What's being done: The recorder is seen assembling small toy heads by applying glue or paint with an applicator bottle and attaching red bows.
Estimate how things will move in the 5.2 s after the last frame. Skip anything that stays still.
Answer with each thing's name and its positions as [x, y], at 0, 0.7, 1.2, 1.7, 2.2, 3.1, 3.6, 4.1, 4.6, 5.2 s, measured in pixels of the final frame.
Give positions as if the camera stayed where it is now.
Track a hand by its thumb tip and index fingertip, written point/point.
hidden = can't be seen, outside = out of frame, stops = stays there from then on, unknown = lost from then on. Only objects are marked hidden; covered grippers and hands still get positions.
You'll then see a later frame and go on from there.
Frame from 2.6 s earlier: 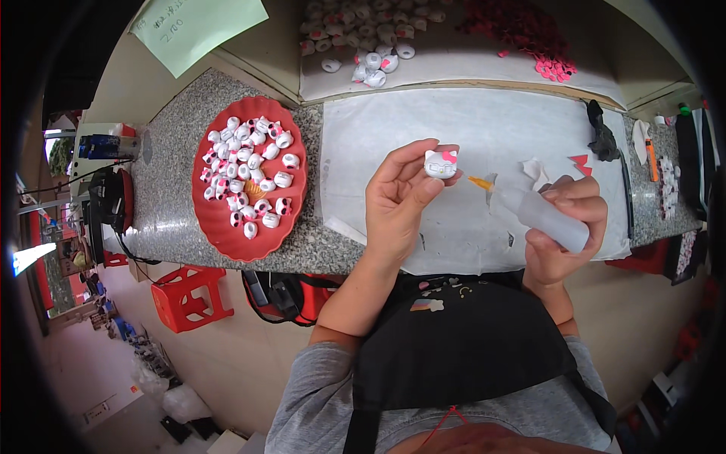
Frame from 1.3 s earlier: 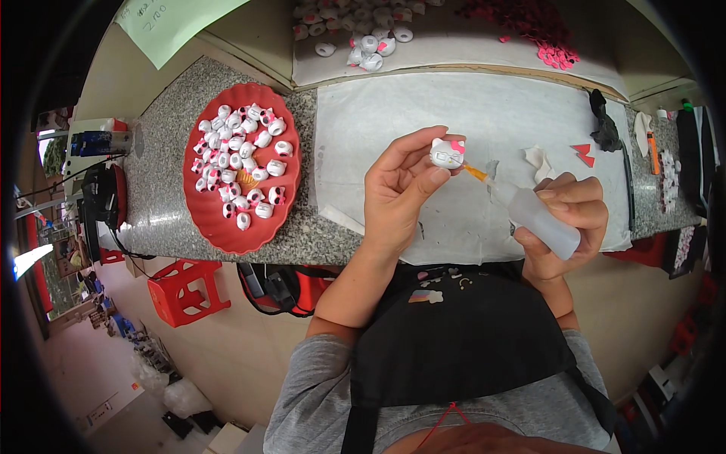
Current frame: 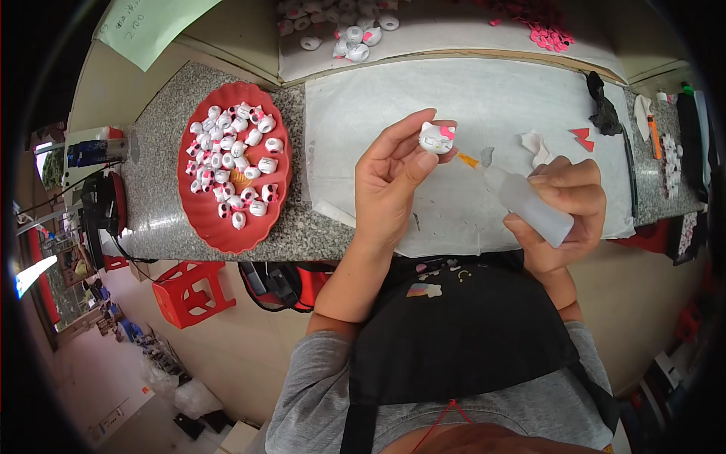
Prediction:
glue bottle with orange nozzle: [528, 204] [501, 21] [520, 38] [546, 150] [519, 155] [512, 162] [515, 167] stops
white cat toy head: [437, 138] [417, 124] [422, 125] [434, 133] [450, 144] [462, 160] [463, 168] [464, 161] [465, 160] [468, 174]
pink toy sunglasses: hidden hidden hidden [493, 157] [456, 157] [461, 172] [463, 179] [463, 172] [464, 171] [469, 184]
left hand: [435, 156]/[429, 113] [413, 144]/[405, 105] [422, 147]/[410, 107] [436, 154]/[424, 117] [445, 160]/[443, 127] [453, 177]/[451, 143] [454, 182]/[455, 156] [458, 179]/[458, 147] [457, 179]/[456, 149] [465, 193]/[461, 164]
right hand: [497, 215]/[546, 190] [499, 27]/[503, 13] [518, 46]/[511, 27] [504, 156]/[506, 148] [472, 162]/[477, 155] [466, 177]/[462, 143] [467, 185]/[469, 154] [472, 178]/[469, 148] [475, 176]/[467, 145] [477, 188]/[469, 154]

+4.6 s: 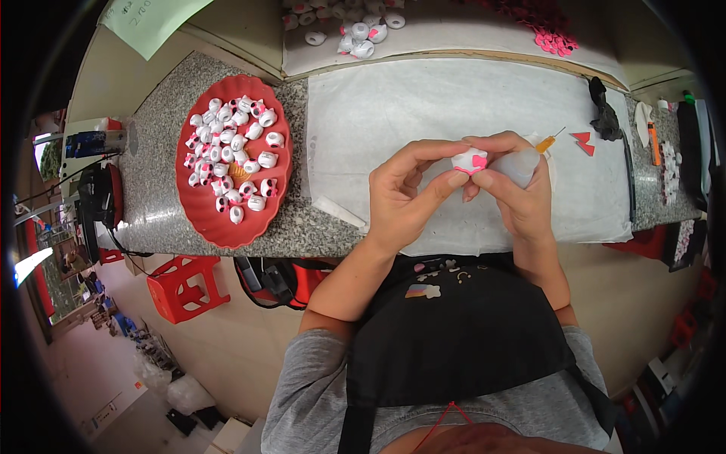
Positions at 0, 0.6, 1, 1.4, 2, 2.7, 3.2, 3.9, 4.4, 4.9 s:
glue bottle with orange nozzle: [521, 165] [522, 169] [519, 166] [520, 163] [537, 150] [577, 167] [542, 209] [531, 212] stops
white cat toy head: [470, 160] [473, 175] [472, 169] [475, 158] hidden hidden hidden hidden hidden hidden
white cat toy head: [395, 20] [395, 20] [395, 20] [395, 20] [415, 60] [446, 137] [435, 145] [436, 145] [442, 148] [447, 153]
left hand: [461, 180]/[461, 149] [469, 194]/[465, 165] [468, 185]/[468, 158] [472, 179]/[469, 151] [390, 29]/[407, 11] [439, 151]/[433, 118] [441, 164]/[427, 129] [442, 166]/[423, 121] [448, 168]/[432, 125] [454, 171]/[442, 132]
right hand: [479, 177]/[472, 146] [481, 189]/[473, 155] [480, 183]/[475, 153] [483, 172]/[478, 143] [529, 162]/[531, 122] [576, 178]/[595, 151] [513, 237]/[562, 200] [503, 230]/[551, 201] [498, 227]/[552, 202] [497, 232]/[544, 203]

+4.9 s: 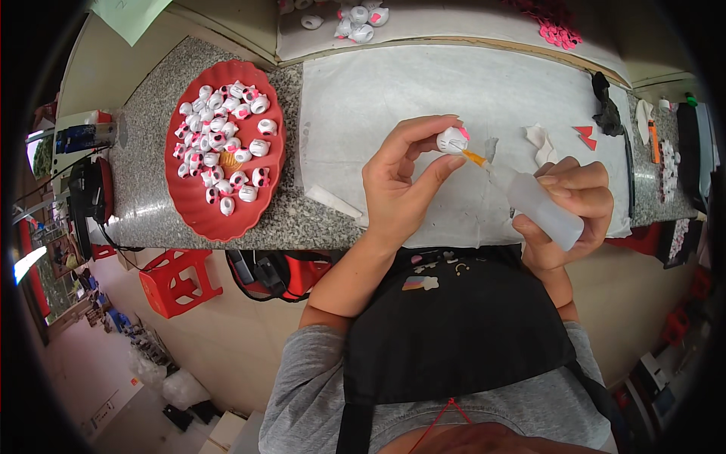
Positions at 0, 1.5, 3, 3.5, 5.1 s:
glue bottle with orange nozzle: [539, 205] [562, 95] [524, 163] [527, 165] [516, 163]
white cat toy head: [453, 141] [434, 128] [471, 160] [473, 161] [415, 159]
pink toy sunglasses: hidden [499, 87] [471, 171] [473, 172] hidden
left hand: [458, 160]/[446, 119] [441, 147]/[423, 107] [463, 174]/[465, 145] unknown
right hand: [505, 225]/[555, 196] [513, 91]/[512, 84] [477, 171]/[472, 138] [480, 174]/[475, 142] [483, 173]/[480, 119]

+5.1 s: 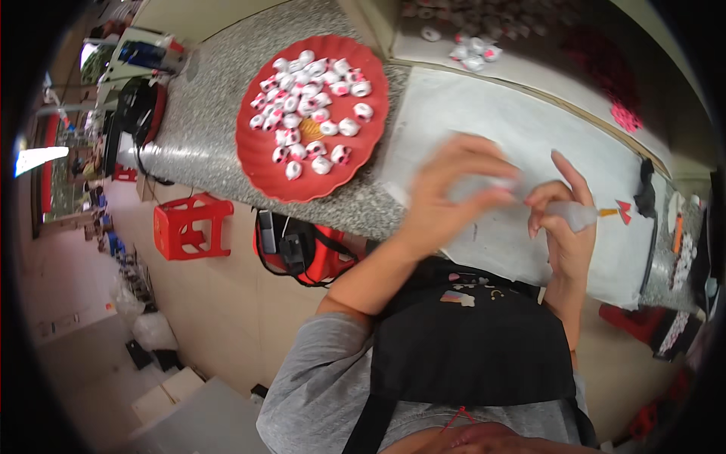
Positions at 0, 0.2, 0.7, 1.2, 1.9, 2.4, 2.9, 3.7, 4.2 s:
glue bottle with orange nozzle: [573, 215] [592, 202] [590, 198] [626, 213] [596, 256] [595, 257] [595, 256] [590, 257] [602, 243]
white cat toy head: [504, 185] [348, 91] hidden hidden hidden hidden hidden hidden hidden
white cat toy head: [491, 53] [491, 53] [512, 56] [541, 160] [534, 174] [535, 175] [536, 176] [537, 183] [530, 169]
left hand: [496, 189]/[501, 165] [460, 83]/[455, 54] [514, 67]/[515, 57] [545, 179]/[550, 144] [535, 193]/[529, 150] [535, 195]/[530, 154] [537, 196]/[532, 154] [535, 202]/[539, 169] [529, 188]/[530, 150]
right hand: [547, 214]/[555, 171] [575, 210]/[590, 161] [587, 203]/[586, 168] [625, 229]/[630, 201] [569, 266]/[613, 250] [565, 265]/[611, 251] [568, 260]/[613, 253] [561, 262]/[606, 250] [581, 248]/[617, 237]

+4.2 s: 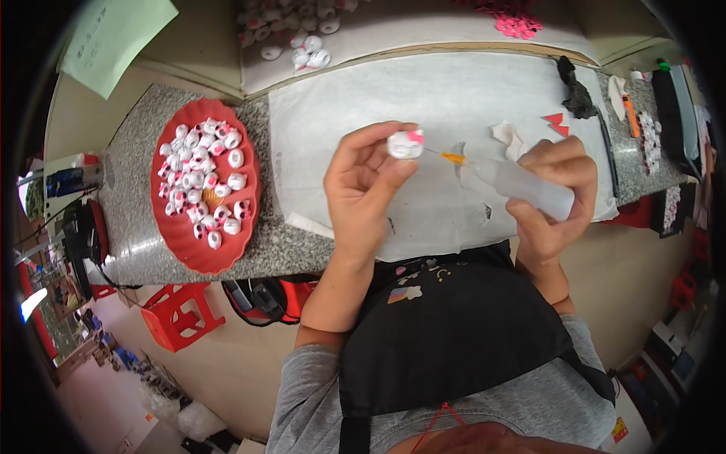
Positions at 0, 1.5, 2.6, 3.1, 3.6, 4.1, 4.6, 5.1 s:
glue bottle with orange nozzle: [525, 187] [520, 157] [495, 159] [497, 166] [497, 166] [502, 164] [509, 170] [496, 151]
white cat toy head: [405, 144] [404, 140] [431, 156] [447, 173] [447, 174] [448, 161] [458, 172] hidden
pink toy sunglasses: hidden [464, 151] [432, 167] [448, 184] [448, 185] [448, 172] hidden hidden
left hand: [414, 164]/[396, 125] [412, 158]/[392, 117] [432, 173]/[421, 140] [436, 188]/[439, 159] [437, 189]/[439, 160] [441, 179]/[440, 145] [453, 197]/[451, 166] [323, 74]/[322, 58]
right hand: [501, 203]/[542, 172] [472, 160]/[475, 150] [452, 168]/[461, 146] [451, 186]/[444, 152] [450, 191]/[450, 157] [458, 176]/[449, 143] [469, 183]/[463, 149] [491, 167]/[490, 112]

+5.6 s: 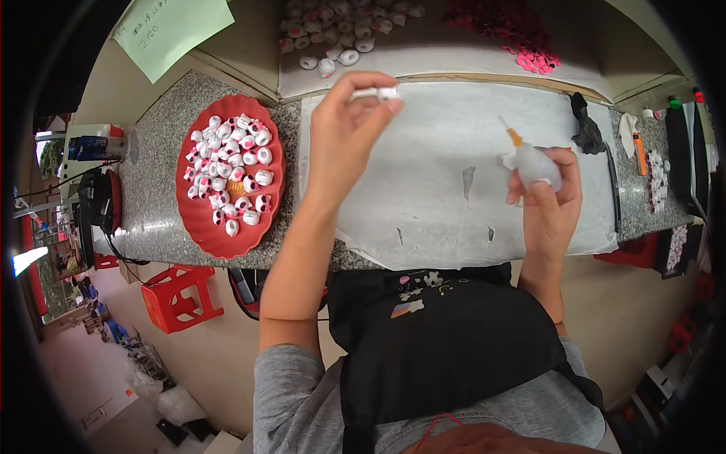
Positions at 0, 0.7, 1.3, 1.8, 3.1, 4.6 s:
glue bottle with orange nozzle: [534, 167] [510, 227] [503, 231] [503, 232] [533, 66] [512, 168]
white cat toy head: [383, 94] [418, 162] [419, 164] [425, 167] [394, 155] [422, 168]
left hand: [394, 107]/[389, 83] [417, 179]/[406, 141] [416, 182]/[405, 144] [421, 184]/[411, 144] [396, 174]/[381, 138] [425, 191]/[411, 152]
right hand: [532, 183]/[539, 155] [485, 251]/[530, 216] [480, 249]/[525, 220] [474, 248]/[522, 221] [517, 72]/[517, 56] [475, 174]/[477, 169]

